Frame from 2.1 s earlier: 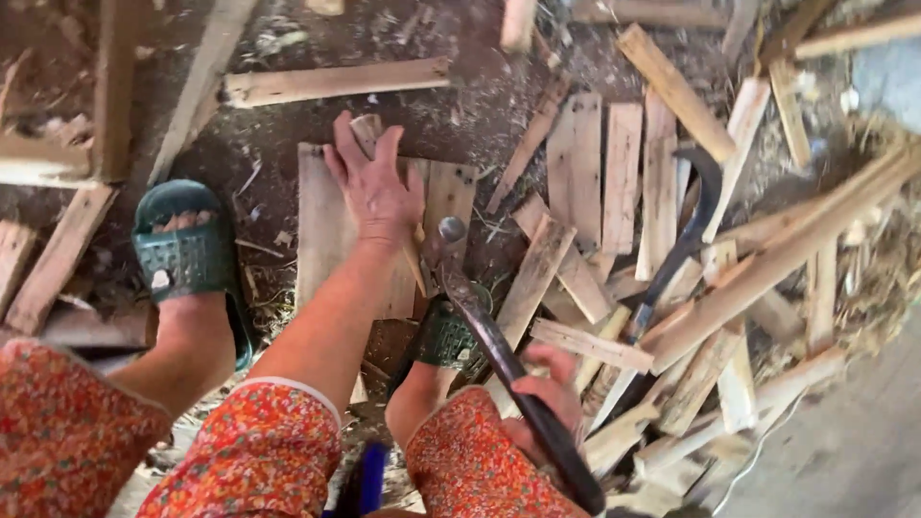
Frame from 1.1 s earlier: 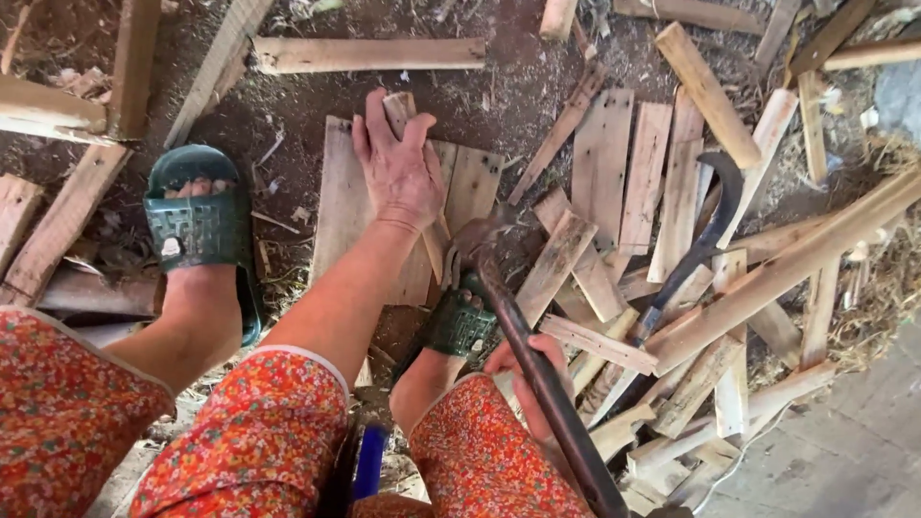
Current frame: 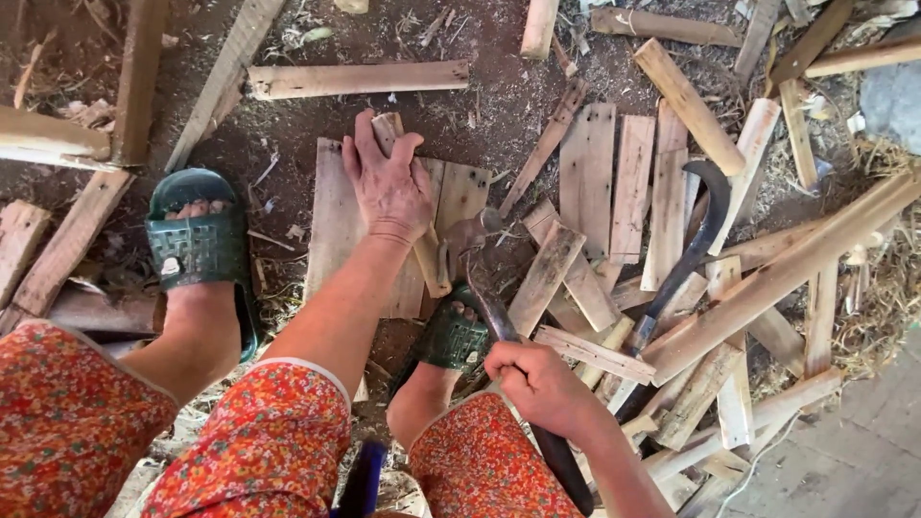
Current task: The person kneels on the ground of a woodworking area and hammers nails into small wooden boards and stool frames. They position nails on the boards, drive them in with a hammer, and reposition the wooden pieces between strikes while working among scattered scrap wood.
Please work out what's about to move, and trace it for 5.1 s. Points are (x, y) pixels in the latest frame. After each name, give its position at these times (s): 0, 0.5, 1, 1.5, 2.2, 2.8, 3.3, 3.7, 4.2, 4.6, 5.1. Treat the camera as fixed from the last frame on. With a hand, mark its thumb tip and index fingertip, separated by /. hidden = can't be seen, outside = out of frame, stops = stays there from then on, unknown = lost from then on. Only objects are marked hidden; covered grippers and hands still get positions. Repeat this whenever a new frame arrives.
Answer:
claw hammer with dark handle: (518, 363) (508, 366) (512, 369) (532, 365) (562, 280) (444, 277) (460, 284) (456, 293) (429, 287) (422, 286) (486, 264)
right hand: (510, 377)/(492, 384) (502, 388)/(486, 392) (512, 398)/(497, 405) (530, 412)/(517, 386) (500, 278)/(518, 288) (416, 285)/(437, 288) (421, 296)/(444, 290) (429, 310)/(444, 296) (410, 301)/(421, 295) (405, 287)/(408, 286) (444, 275)/(455, 254)

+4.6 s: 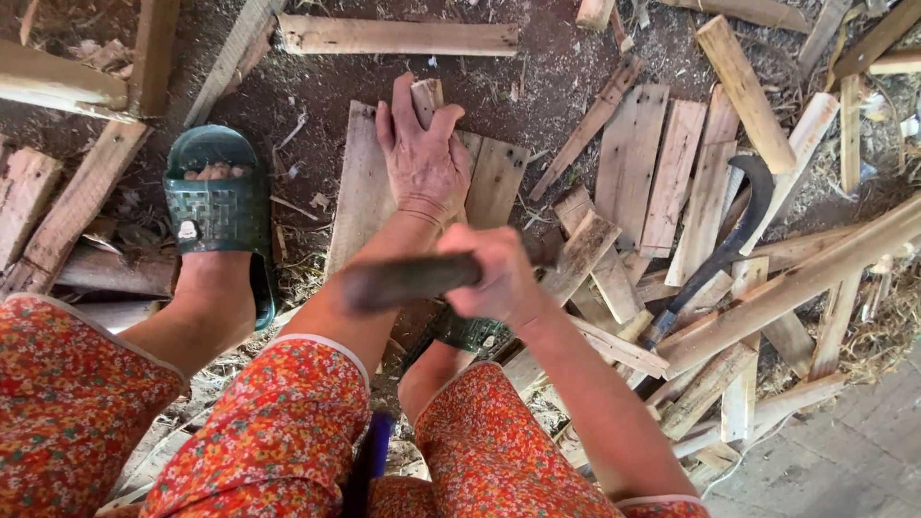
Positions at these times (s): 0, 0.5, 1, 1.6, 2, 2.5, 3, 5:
claw hammer with dark handle: (453, 272) (524, 255) (590, 272) (554, 282) (597, 301) (600, 370) (644, 361) (595, 358)
short thick wooden stick: (443, 173) (452, 185) (461, 188) (462, 187) (462, 187) (463, 184) (458, 187) (502, 246)
left hand: (450, 134)/(461, 113) (454, 141)/(463, 121) (466, 143)/(473, 115) (458, 142)/(471, 117) (461, 152)/(468, 100) (446, 144)/(467, 117) (458, 148)/(461, 99) outside
right hand: (434, 271)/(439, 272) (475, 261)/(493, 242) (530, 266)/(553, 265) (510, 273)/(525, 272) (529, 295)/(556, 290) (547, 352)/(565, 353) (727, 409)/(731, 386) (707, 348)/(724, 357)

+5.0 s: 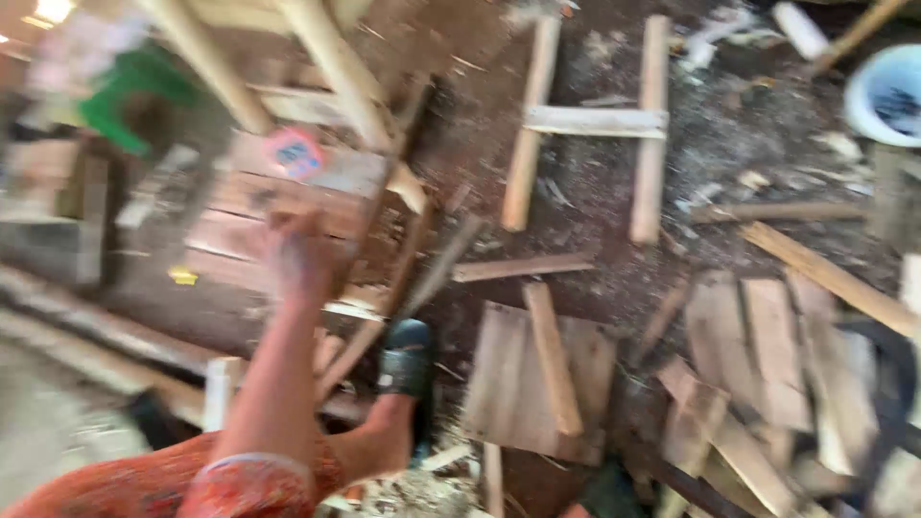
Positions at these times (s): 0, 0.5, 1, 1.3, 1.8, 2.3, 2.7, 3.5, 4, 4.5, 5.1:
claw hammer with dark handle: (691, 489) (689, 439) (627, 392) (608, 350) (601, 334) (645, 389) (625, 421) outside (678, 502) (669, 482) (637, 474)
short thick wooden stick: (553, 360) (553, 360) (520, 322) stops
left hand: (324, 213)/(316, 215) (541, 310)/(541, 279) (550, 306)/(541, 301) (550, 304)/(541, 300) (542, 302)/(543, 292) (538, 302)/(544, 296) (544, 305)/(550, 304) (557, 421)/(570, 410) (546, 384)/(548, 391) (234, 212)/(242, 213) (407, 261)/(418, 246)
right hand: (816, 470)/(840, 479) (648, 413)/(663, 419) (587, 364)/(591, 368) (575, 333)/(581, 335) (566, 321)/(573, 317) (608, 367)/(617, 361) (597, 421)/(621, 414) outside unknown

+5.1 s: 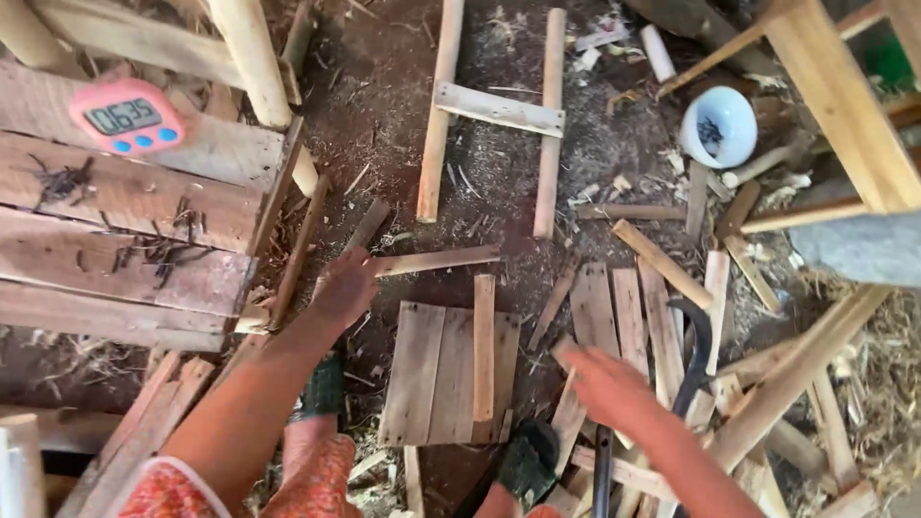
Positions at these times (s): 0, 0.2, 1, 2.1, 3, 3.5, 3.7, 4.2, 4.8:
claw hammer with dark handle: (603, 482) (603, 482) (603, 482) (603, 482) outside outside outside (615, 444) (518, 383)
long flat wooden slat with nail holes: (429, 260) (427, 261) (486, 344) (465, 416) (411, 381) (417, 375) (403, 367) (379, 377) (388, 388)
left hand: (370, 285)/(382, 268) (372, 274)/(386, 264) (447, 406)/(452, 406) (482, 382)/(496, 351) (429, 362)/(434, 365) (433, 370)/(439, 358) (418, 360)/(425, 354) (402, 369)/(402, 363) (404, 375)/(409, 352)
right hand: (578, 387)/(565, 358) (523, 383)/(505, 363) (482, 360)/(465, 360) (505, 377)/(507, 378) outside outside outside (596, 437)/(585, 416) (487, 361)/(488, 373)

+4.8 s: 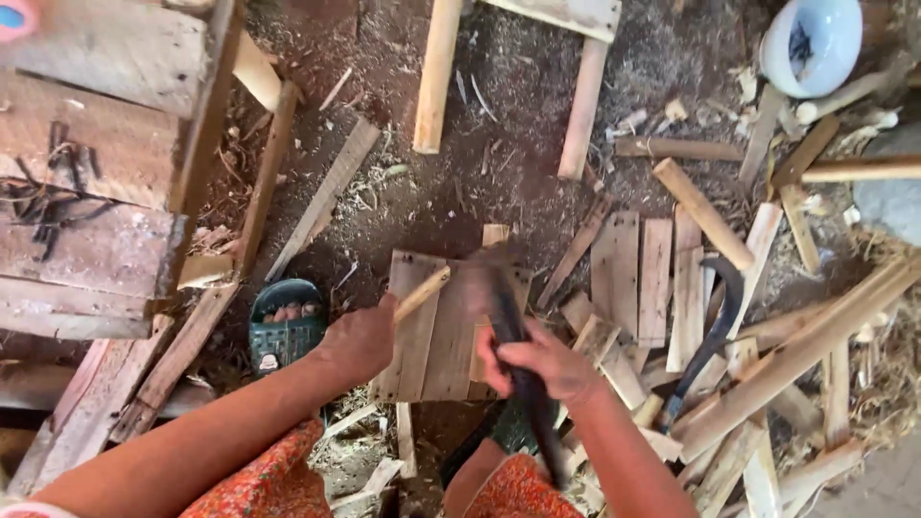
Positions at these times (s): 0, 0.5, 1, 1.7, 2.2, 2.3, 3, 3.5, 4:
claw hammer with dark handle: (518, 360) (503, 363) (520, 358) (513, 355) (569, 354) (553, 359) (560, 337) (468, 332) (470, 316)
long flat wooden slat with nail holes: (367, 334) (367, 330) (368, 325) (366, 328) (365, 327) (373, 319) (388, 325) (402, 323) (410, 319)
left hand: (385, 323)/(391, 295) (382, 319)/(391, 292) (381, 319)/(390, 293) (377, 319)/(387, 292) (388, 312)/(384, 297) (392, 307)/(395, 310) (399, 300)/(405, 344) (418, 316)/(413, 344) (430, 328)/(418, 336)
right hand: (486, 339)/(485, 349) (463, 322)/(471, 309) (486, 321)/(488, 302) (480, 324)/(488, 308) (559, 345)/(557, 293) (547, 366)/(533, 322) (524, 297)/(536, 277) (455, 266)/(491, 239) (454, 261)/(495, 232)

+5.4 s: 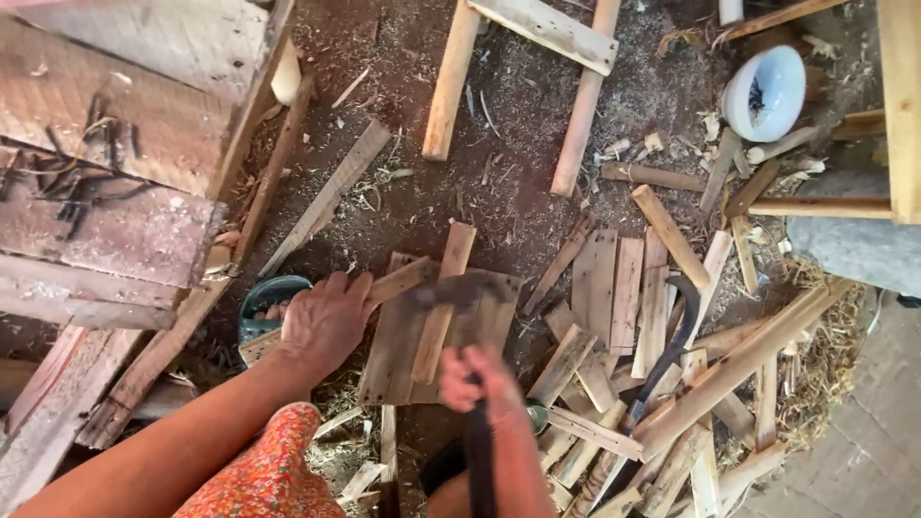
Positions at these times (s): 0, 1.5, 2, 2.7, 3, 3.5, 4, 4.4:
claw hammer with dark handle: (475, 388) (490, 397) (473, 406) (617, 291) (614, 349) (553, 376) (493, 419) (484, 453)
left hand: (370, 297)/(362, 277) (383, 316)/(386, 285) (389, 315)/(374, 293) (389, 298)/(374, 270) (421, 308)/(424, 272) (412, 340)/(437, 331) (459, 294)/(462, 279) (456, 254)/(451, 255)
right hand: (466, 353)/(461, 325) (480, 349)/(475, 322) (444, 403)/(456, 392) (633, 289)/(641, 303) (614, 352)/(625, 347) (520, 382)/(541, 373) (459, 421)/(473, 415) (456, 444)/(464, 436)

